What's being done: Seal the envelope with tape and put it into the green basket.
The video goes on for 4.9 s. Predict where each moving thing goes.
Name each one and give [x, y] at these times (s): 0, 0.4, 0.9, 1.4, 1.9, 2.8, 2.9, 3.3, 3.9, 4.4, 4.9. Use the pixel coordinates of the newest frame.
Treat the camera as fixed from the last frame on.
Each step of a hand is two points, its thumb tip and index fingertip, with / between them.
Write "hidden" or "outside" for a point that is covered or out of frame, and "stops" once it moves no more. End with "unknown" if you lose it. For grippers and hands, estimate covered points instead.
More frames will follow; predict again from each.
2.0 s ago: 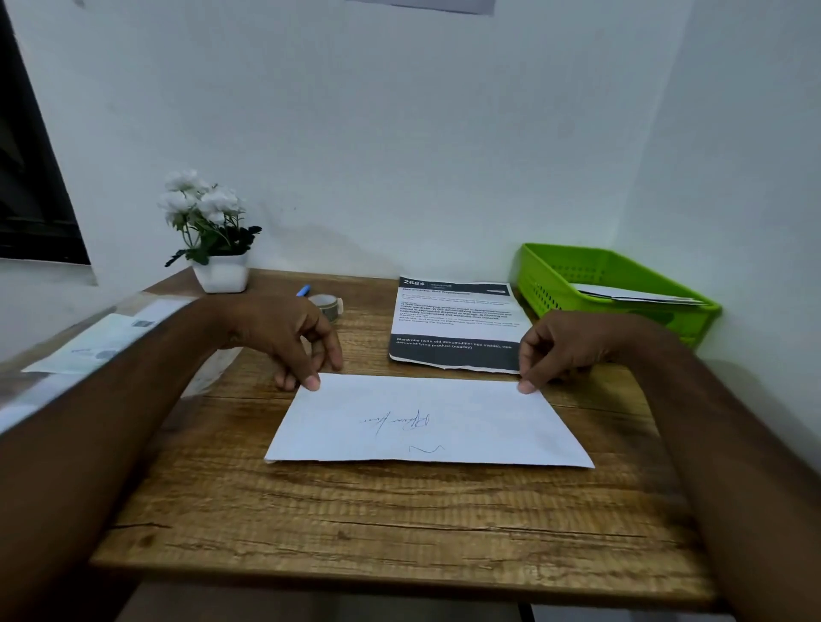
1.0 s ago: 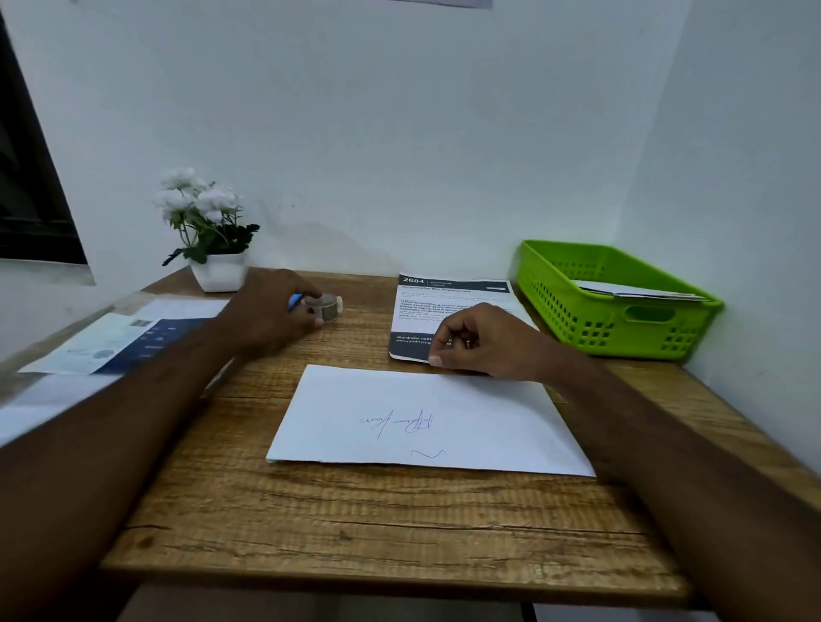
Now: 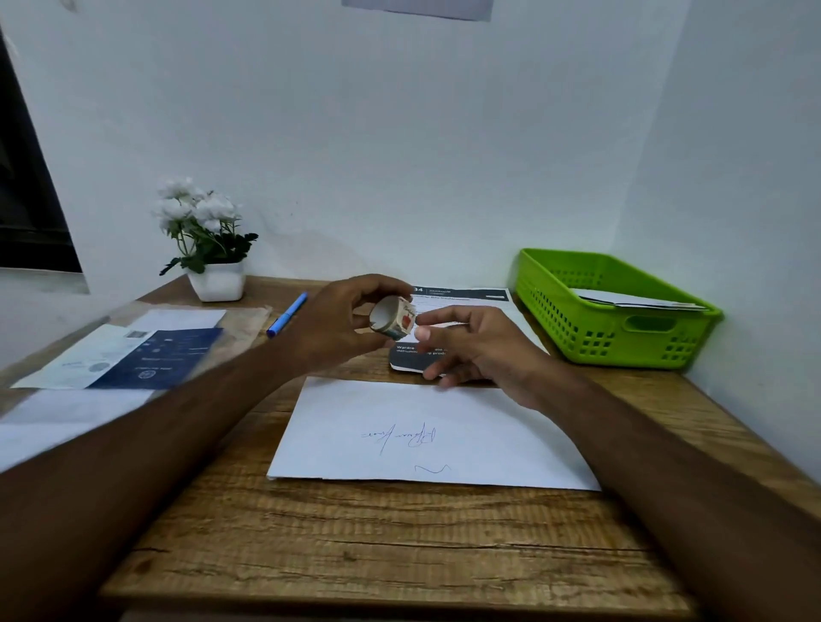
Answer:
white envelope with handwriting: [430, 432] [430, 432] [430, 432] [430, 432] [430, 432] [430, 432] [430, 432] [432, 438] [433, 432] [379, 402] [381, 402]
small roll of patterned tape: [393, 317] [397, 317] [402, 319] [396, 315] [335, 319] stops
stamp-like piece of tape: hidden hidden hidden [435, 298] [422, 313] [449, 315] [448, 315] [468, 307] [488, 292] [470, 323] [463, 322]
left hand: [393, 343]/[410, 291] [399, 343]/[413, 278] [411, 349]/[414, 279] [397, 346]/[407, 285] [333, 331]/[350, 295] [448, 377]/[446, 360] [460, 392]/[453, 365] [485, 410]/[477, 384] [516, 388]/[496, 382] [435, 311]/[441, 311] [437, 312]/[447, 310]
right hand: [416, 331]/[414, 325] [417, 324]/[419, 313] [411, 327]/[420, 311] [441, 293]/[442, 296] [429, 324]/[425, 317] [453, 308]/[445, 319] [453, 314]/[445, 319] [469, 299]/[466, 304] [492, 287]/[489, 286] [473, 314]/[472, 316] [465, 310]/[464, 313]

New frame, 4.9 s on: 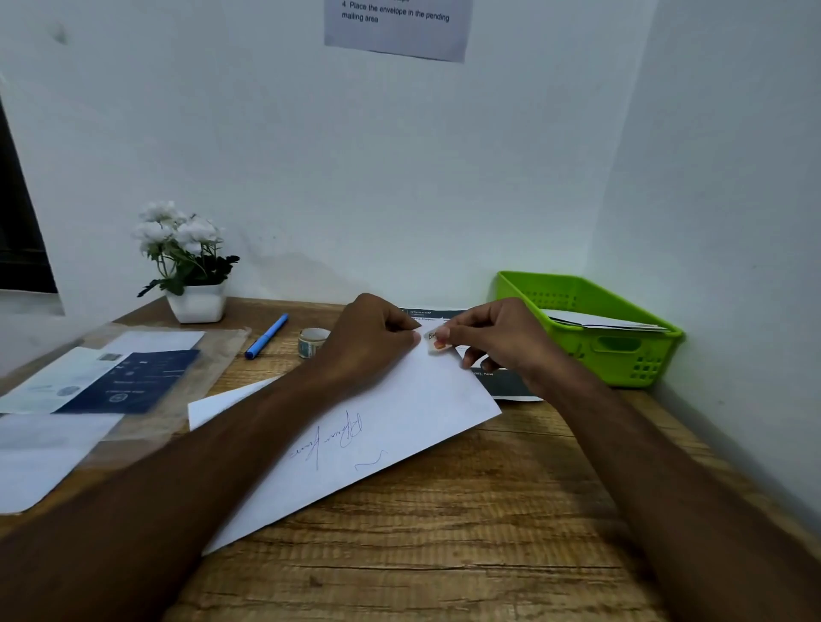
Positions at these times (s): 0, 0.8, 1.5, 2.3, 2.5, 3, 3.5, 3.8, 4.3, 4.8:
white envelope with handwriting: [355, 423] [357, 422] [357, 421] [355, 421] [355, 422] [352, 417] [340, 413] [337, 410] [405, 317] [415, 298]
stamp-like piece of tape: [437, 342] [436, 344] [437, 346] [435, 344] [436, 343] [435, 338] [432, 349] [431, 345] [492, 290] [512, 284]
left hand: [413, 333]/[422, 332] [424, 331]/[430, 340] [428, 332]/[431, 339] [422, 331]/[428, 338] [422, 330]/[428, 336] [429, 321]/[425, 335] [433, 332]/[424, 344] [431, 328]/[433, 332] [339, 273]/[310, 241] [317, 268]/[314, 258]
right hand: [440, 331]/[439, 334] [436, 334]/[437, 336] [436, 337]/[436, 339] [430, 335]/[436, 338] [428, 334]/[457, 323] [426, 353]/[441, 354] [427, 363]/[441, 364] [421, 357]/[437, 365] [483, 297]/[479, 300] [503, 293]/[496, 288]

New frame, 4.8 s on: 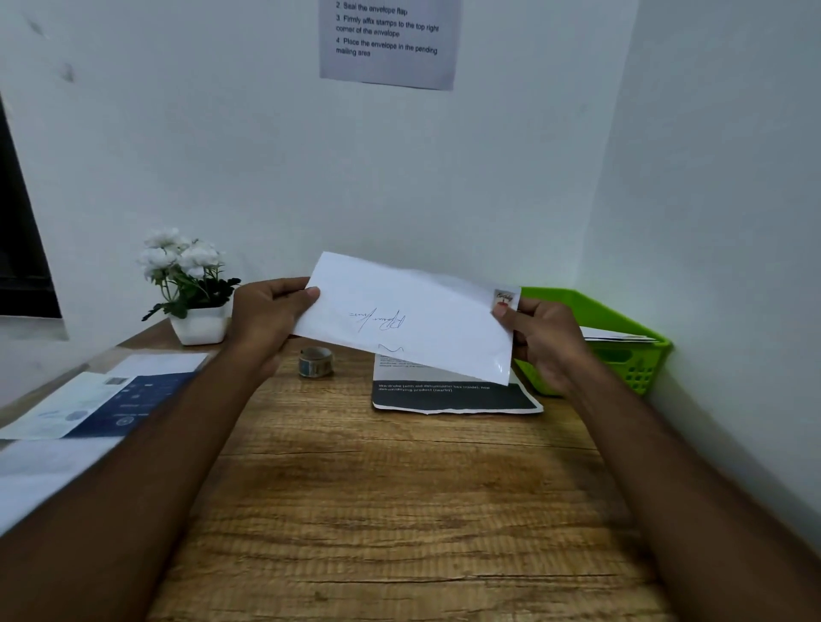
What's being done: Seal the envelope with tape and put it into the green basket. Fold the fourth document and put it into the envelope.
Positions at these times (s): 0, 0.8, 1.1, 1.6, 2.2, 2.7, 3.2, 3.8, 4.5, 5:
white envelope with handwriting: [410, 317] [434, 313] [456, 299] [523, 292] [583, 311] [597, 325] [607, 326] [581, 326] [590, 330] [590, 330]
stamp-like piece of tape: [504, 300] [527, 294] [552, 284] [631, 306] [670, 325] [667, 319] hidden hidden hidden hidden
printed document with dark bands: [443, 382] [443, 382] [443, 382] [443, 382] [443, 382] [443, 382] [443, 382] [443, 382] [442, 363] [437, 365]
left hand: [316, 290]/[313, 280] [339, 296]/[342, 305] [361, 310]/[361, 293] [431, 270]/[427, 258] [526, 295]/[496, 285] [558, 305]/[545, 301] [615, 336]/[596, 331] [559, 320]/[550, 314] [400, 402]/[400, 395] [387, 394]/[386, 400]
right hand: [495, 309]/[489, 304] [514, 301]/[517, 293] [539, 291]/[542, 284] [630, 307]/[643, 275] [681, 321]/[673, 303] [699, 311]/[684, 294] [670, 313]/[663, 311] [633, 319]/[641, 325] [451, 412]/[446, 384] [460, 395]/[451, 388]

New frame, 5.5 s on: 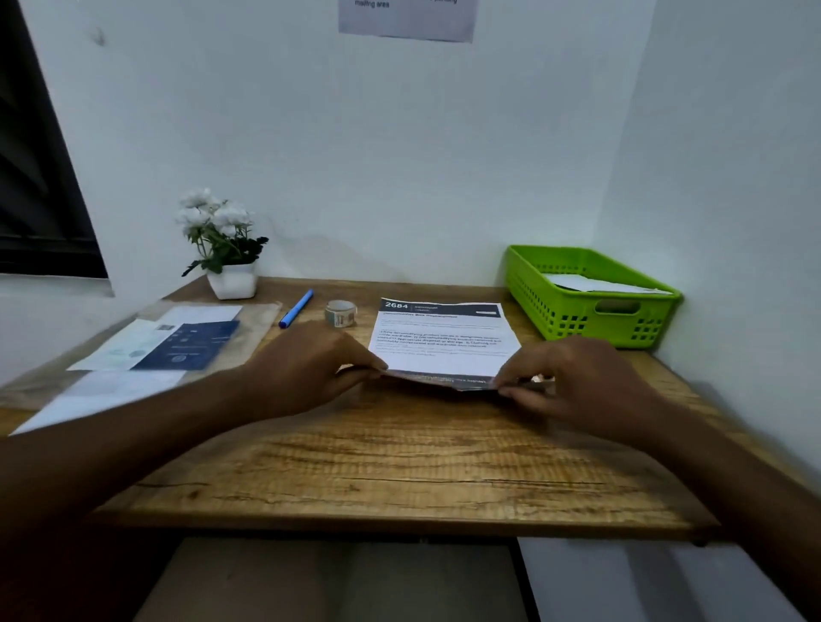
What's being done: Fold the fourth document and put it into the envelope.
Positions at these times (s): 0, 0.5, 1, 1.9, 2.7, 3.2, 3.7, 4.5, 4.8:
printed document with dark bands: [443, 342] [432, 374] [428, 374] [438, 378] [436, 382] [440, 378] [444, 375] [421, 370] [421, 371]
left hand: [380, 372]/[389, 368] [348, 453]/[356, 443] [364, 349]/[365, 348] [393, 319]/[380, 308] [396, 327]/[374, 314] [392, 326]/[367, 273] [370, 336]/[349, 272] [355, 326]/[357, 312] [352, 328]/[354, 316]
right hand: [502, 392]/[492, 387] [497, 463]/[473, 438] [461, 349]/[454, 347] [472, 322]/[475, 306] [469, 334]/[482, 297] [460, 332]/[482, 290] [458, 334]/[491, 287] [470, 331]/[471, 320] [468, 334]/[472, 326]

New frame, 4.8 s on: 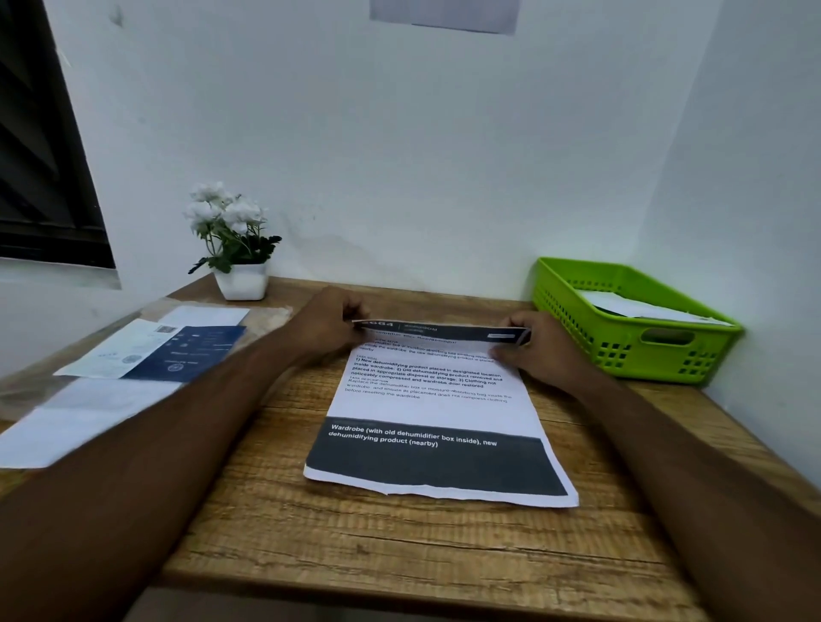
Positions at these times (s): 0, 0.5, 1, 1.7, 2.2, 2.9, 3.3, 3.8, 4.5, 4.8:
printed document with dark bands: [439, 394] [444, 404] [450, 408] [437, 379] [440, 381] [439, 387] [442, 384] [440, 356] [441, 369] [442, 386]
left hand: [365, 341]/[368, 328] [357, 331]/[375, 329] [383, 368]/[390, 333] [387, 339]/[379, 327] [376, 358]/[384, 347] [384, 379]/[394, 348] [392, 388]/[397, 345] [393, 346]/[381, 326] [392, 368]/[404, 358] [405, 381]/[415, 373]
right hand: [492, 354]/[498, 347] [511, 354]/[483, 358] [474, 378]/[473, 354] [485, 357]/[497, 323] [499, 362]/[483, 358] [483, 384]/[473, 359] [484, 387]/[475, 317] [486, 367]/[481, 311] [497, 376]/[470, 363] [476, 396]/[468, 387]

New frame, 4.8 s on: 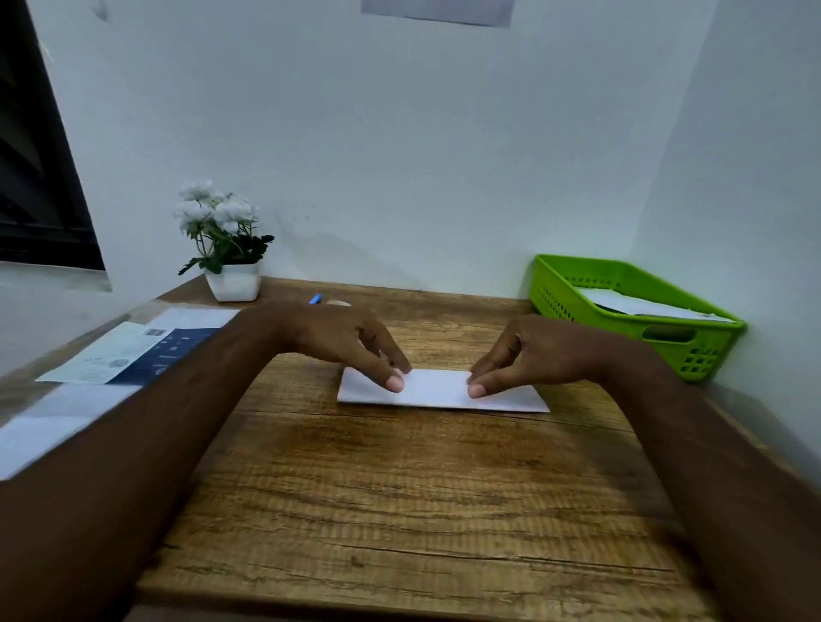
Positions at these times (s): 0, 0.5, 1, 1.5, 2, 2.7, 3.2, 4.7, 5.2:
blank white envelope with adhesive flap: [74, 403] [74, 403] [74, 403] [74, 403] [74, 403] [79, 411] [26, 445] [375, 308] [399, 301]
clear plastic packet with blue label: [144, 354] [144, 354] [144, 354] [144, 354] [144, 354] [150, 348] [159, 338] [115, 356] [115, 356]
left hand: [401, 383]/[412, 374] [406, 389]/[419, 365] [403, 379]/[413, 367] [381, 378]/[390, 356] [135, 409]/[178, 334] [58, 362]/[52, 360] [30, 340]/[16, 343] [302, 261]/[299, 273] [373, 263]/[348, 275]
right hand: [474, 398]/[466, 389] [424, 398]/[410, 372] [500, 398]/[496, 376] [457, 357]/[456, 356] [285, 381]/[266, 385] [7, 493]/[43, 427] outside [509, 300]/[485, 311] [507, 310]/[495, 321]

